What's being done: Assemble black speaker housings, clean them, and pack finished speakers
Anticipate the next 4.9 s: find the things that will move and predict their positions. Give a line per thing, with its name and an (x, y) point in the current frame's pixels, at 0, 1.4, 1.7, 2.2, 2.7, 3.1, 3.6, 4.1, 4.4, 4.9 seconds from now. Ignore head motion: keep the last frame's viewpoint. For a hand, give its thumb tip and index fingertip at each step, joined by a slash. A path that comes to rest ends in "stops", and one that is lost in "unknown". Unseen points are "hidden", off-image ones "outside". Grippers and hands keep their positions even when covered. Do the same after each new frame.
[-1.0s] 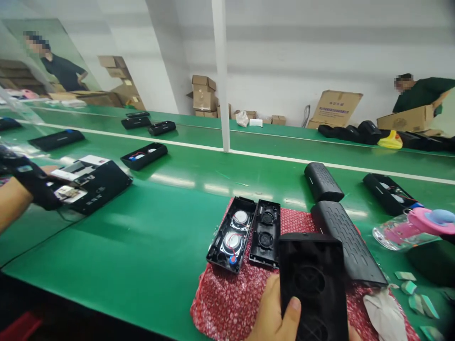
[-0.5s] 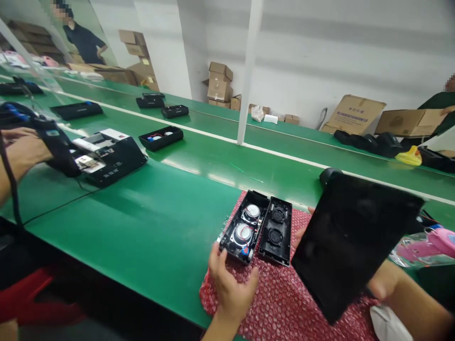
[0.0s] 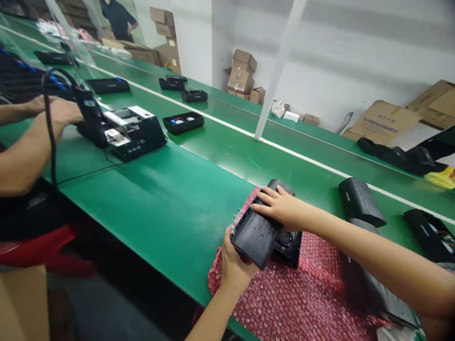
curved black speaker cover: (262, 225) (259, 224) (258, 224) (259, 223) (258, 221) (256, 222) (278, 222) (260, 216) (255, 214) (258, 213)
black speaker housing with drivers: (254, 242) (254, 242) (254, 243) (255, 242) (255, 240) (253, 240) (271, 232) (252, 221) (247, 217) (249, 216)
left hand: (257, 255)/(225, 228) (258, 256)/(228, 228) (259, 256)/(228, 228) (259, 256)/(228, 228) (259, 255)/(228, 227) (258, 254)/(226, 226) (276, 203)/(267, 171) (271, 212)/(269, 189) (263, 206)/(260, 190) (261, 215)/(260, 191)
right hand: (284, 221)/(251, 205) (272, 218)/(247, 207) (271, 219)/(246, 207) (273, 218)/(247, 207) (273, 221)/(247, 207) (271, 219)/(245, 206) (337, 223)/(342, 181) outside outside outside

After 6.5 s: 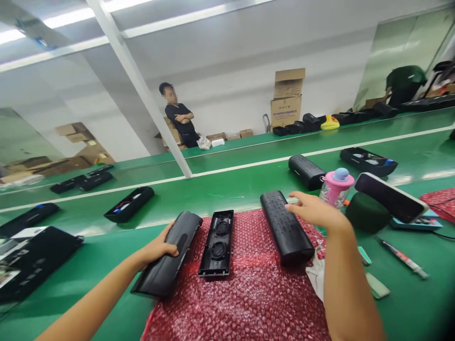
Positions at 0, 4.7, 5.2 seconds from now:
black speaker housing with drivers: (164, 258) (301, 255) (301, 253)
left hand: (177, 249)/(173, 224) (298, 282)/(291, 202) unknown

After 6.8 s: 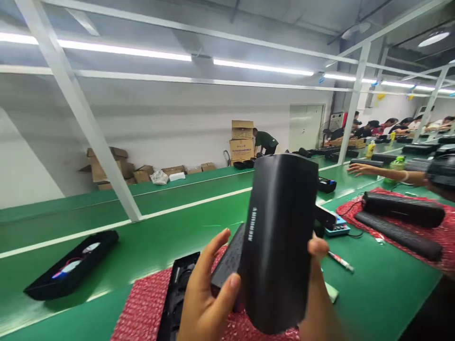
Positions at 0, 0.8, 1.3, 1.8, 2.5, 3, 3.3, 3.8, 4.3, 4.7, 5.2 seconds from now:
curved black speaker cover: hidden (229, 256) (233, 251) (233, 247) (231, 252) (231, 253) (232, 256) (238, 252) stops
left hand: (236, 267)/(227, 232) (227, 267)/(215, 224) (229, 264)/(220, 226) (237, 255)/(220, 227) (239, 257)/(221, 229) (241, 256)/(221, 232) (243, 257)/(220, 229) (250, 265)/(227, 229) (254, 269)/(228, 226) stops

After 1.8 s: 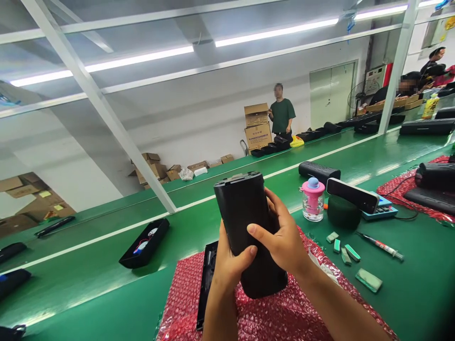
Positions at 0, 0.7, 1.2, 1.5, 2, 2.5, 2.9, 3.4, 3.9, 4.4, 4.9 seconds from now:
left hand: (255, 242)/(238, 215) (257, 244)/(239, 217) (259, 244)/(239, 220) (260, 245)/(238, 217) (269, 252)/(244, 216) (274, 257)/(245, 214) stops
right hand: (249, 225)/(260, 189) (246, 229)/(260, 193) (250, 232)/(260, 193) (251, 235)/(260, 193) (256, 231)/(264, 192) (259, 235)/(268, 192) stops

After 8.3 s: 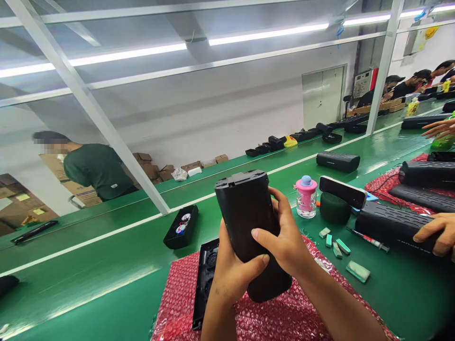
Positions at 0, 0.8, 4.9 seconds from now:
curved black speaker cover: (253, 237) (253, 237) (230, 230)
left hand: (270, 253)/(241, 216) (270, 254)/(242, 216) (207, 231)/(206, 208)
right hand: (254, 230)/(264, 190) (254, 230)/(264, 190) (227, 231)/(240, 197)

